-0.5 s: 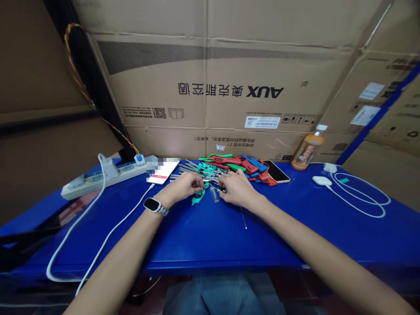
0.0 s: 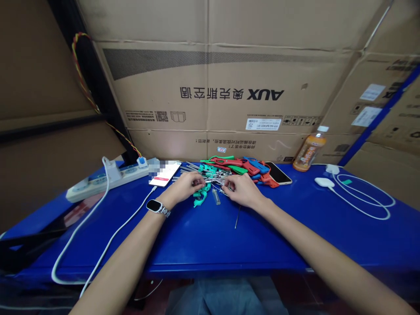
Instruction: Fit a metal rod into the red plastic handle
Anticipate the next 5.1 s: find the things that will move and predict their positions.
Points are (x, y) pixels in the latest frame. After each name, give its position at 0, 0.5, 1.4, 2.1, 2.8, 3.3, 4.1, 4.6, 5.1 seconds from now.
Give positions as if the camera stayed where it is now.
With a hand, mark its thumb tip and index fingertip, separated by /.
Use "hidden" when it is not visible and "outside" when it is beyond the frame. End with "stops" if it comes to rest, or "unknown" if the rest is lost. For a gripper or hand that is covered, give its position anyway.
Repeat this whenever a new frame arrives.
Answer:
red plastic handle shell: hidden hidden (218, 178) (220, 207) (227, 231) (227, 230) (218, 220) stops
red plastic handle shell: hidden hidden (221, 176) (221, 200) (225, 193) (224, 166) hidden hidden hidden
left hand: (204, 185)/(204, 188) (208, 182)/(208, 185) (210, 183)/(204, 164) (211, 214)/(207, 208) (213, 198)/(217, 182) (220, 236)/(219, 218) (197, 173)/(201, 174) (202, 169)/(203, 170) (211, 176)/(213, 175)
right hand: (224, 187)/(226, 190) (228, 165)/(226, 159) (225, 184)/(221, 176) (226, 208)/(220, 198) (224, 192)/(224, 188) (229, 168)/(229, 168) (223, 179)/(223, 178) (222, 175)/(222, 177) (220, 180)/(218, 168)

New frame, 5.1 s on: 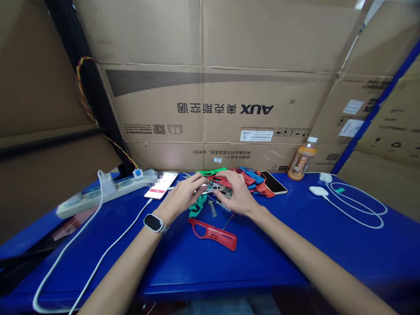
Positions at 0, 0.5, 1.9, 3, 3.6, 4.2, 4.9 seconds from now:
metal rod with igniter assembly: hidden (202, 190) (202, 193) (203, 195) (198, 192) (196, 199) (189, 223)
left hand: (207, 188)/(210, 187) (208, 190)/(213, 187) (210, 191)/(218, 184) (210, 197)/(213, 196) (203, 193)/(203, 194) (199, 203)/(200, 203) (206, 238)/(205, 235)
right hand: (216, 191)/(215, 180) (213, 189)/(213, 189) (215, 190)/(211, 188) (214, 195)/(215, 196) (224, 207)/(221, 195) (227, 213)/(222, 202) (223, 223)/(223, 223)

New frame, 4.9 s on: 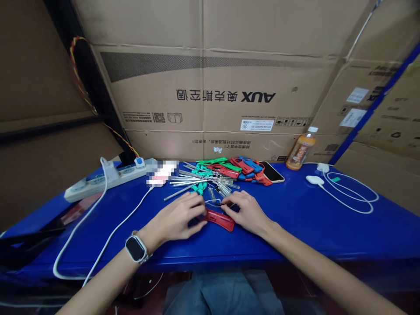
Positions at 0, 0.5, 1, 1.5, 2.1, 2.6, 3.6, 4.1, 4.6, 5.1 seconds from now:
metal rod with igniter assembly: (190, 207) (176, 211) (173, 212) (172, 213) (170, 214) (171, 214) (172, 212) (176, 212) (177, 217) hidden
left hand: (206, 220)/(205, 217) (214, 216)/(210, 217) (212, 215)/(216, 217) (209, 215)/(216, 217) (209, 217)/(213, 221) (207, 222)/(214, 224) (214, 205)/(214, 199) (218, 213)/(217, 204) (219, 218)/(213, 210) (219, 219)/(220, 209)
right hand: (222, 207)/(222, 207) (221, 211)/(217, 211) (220, 214)/(216, 215) (225, 219)/(220, 217) (226, 219)/(217, 217) (228, 221)/(219, 218) (220, 202)/(221, 203) (223, 201)/(219, 200) (225, 210)/(223, 209) (229, 209)/(223, 209)

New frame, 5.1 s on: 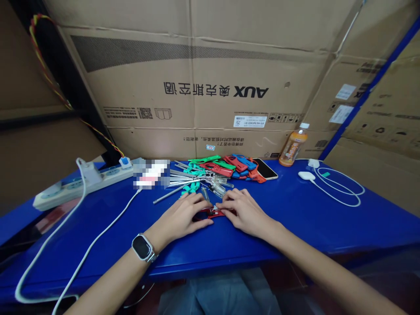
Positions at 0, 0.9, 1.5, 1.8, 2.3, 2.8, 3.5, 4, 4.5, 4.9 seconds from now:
red plastic handle shell: (215, 214) (216, 214) (216, 214) (216, 214) (214, 214) (205, 214) stops
metal rod with igniter assembly: hidden hidden hidden hidden hidden (181, 213) (172, 217) (165, 220) stops
left hand: (213, 221)/(213, 211) (206, 213)/(216, 211) (207, 212)/(215, 209) (206, 215)/(217, 215) (201, 212)/(207, 207) (187, 213)/(195, 212) (197, 209)/(197, 213) (197, 210)/(196, 214) (197, 213)/(205, 215) (198, 213)/(204, 214)
right hand: (222, 210)/(216, 210) (223, 209)/(218, 211) (223, 211)/(215, 209) (222, 210)/(217, 211) (222, 210)/(217, 209) (208, 207)/(206, 211) (212, 207)/(208, 211) (211, 208)/(210, 213) (213, 207)/(210, 211) (212, 211)/(209, 215)

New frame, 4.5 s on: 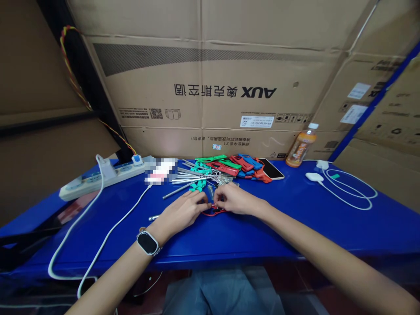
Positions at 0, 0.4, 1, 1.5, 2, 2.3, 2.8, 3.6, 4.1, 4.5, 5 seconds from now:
metal rod with igniter assembly: (173, 214) (171, 213) (172, 214) (171, 217) (172, 217) (171, 217) (171, 217) (183, 212) (181, 210) (178, 209) (178, 209)
left hand: (204, 208)/(211, 210) (205, 209)/(210, 210) (203, 208)/(206, 211) (203, 211)/(206, 212) (204, 212)/(210, 211) (206, 211)/(209, 212) (206, 211)/(207, 213) (198, 212)/(204, 208) (191, 210)/(196, 209) (193, 209)/(199, 208) (194, 210)/(200, 210)
right hand: (219, 203)/(216, 207) (218, 207)/(215, 211) (216, 209)/(214, 212) (216, 207)/(215, 211) (216, 209)/(216, 212) (217, 208)/(214, 211) (217, 208)/(218, 214) (208, 205)/(206, 208) (208, 207)/(207, 209) (202, 208)/(202, 208) (201, 209)/(201, 211)

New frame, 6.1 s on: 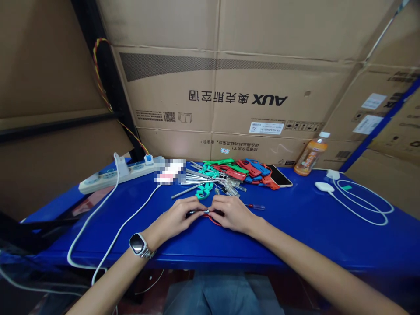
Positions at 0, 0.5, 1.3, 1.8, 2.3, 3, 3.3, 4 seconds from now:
red plastic handle shell: (216, 218) (218, 215) (218, 215) (217, 213) (217, 214) (219, 211) (233, 215) (233, 215)
left hand: (204, 213)/(208, 214) (205, 217)/(208, 218) (207, 215)/(207, 220) (206, 214)/(207, 219) (203, 213)/(207, 219) (208, 212)/(207, 216) (209, 212)/(210, 206) (204, 182)/(203, 186)
right hand: (210, 214)/(210, 215) (211, 224)/(209, 216) (210, 220)/(211, 216) (210, 219)/(212, 216) (210, 218)/(212, 215) (213, 209)/(212, 209) (230, 181)/(228, 182) (228, 180)/(227, 180)

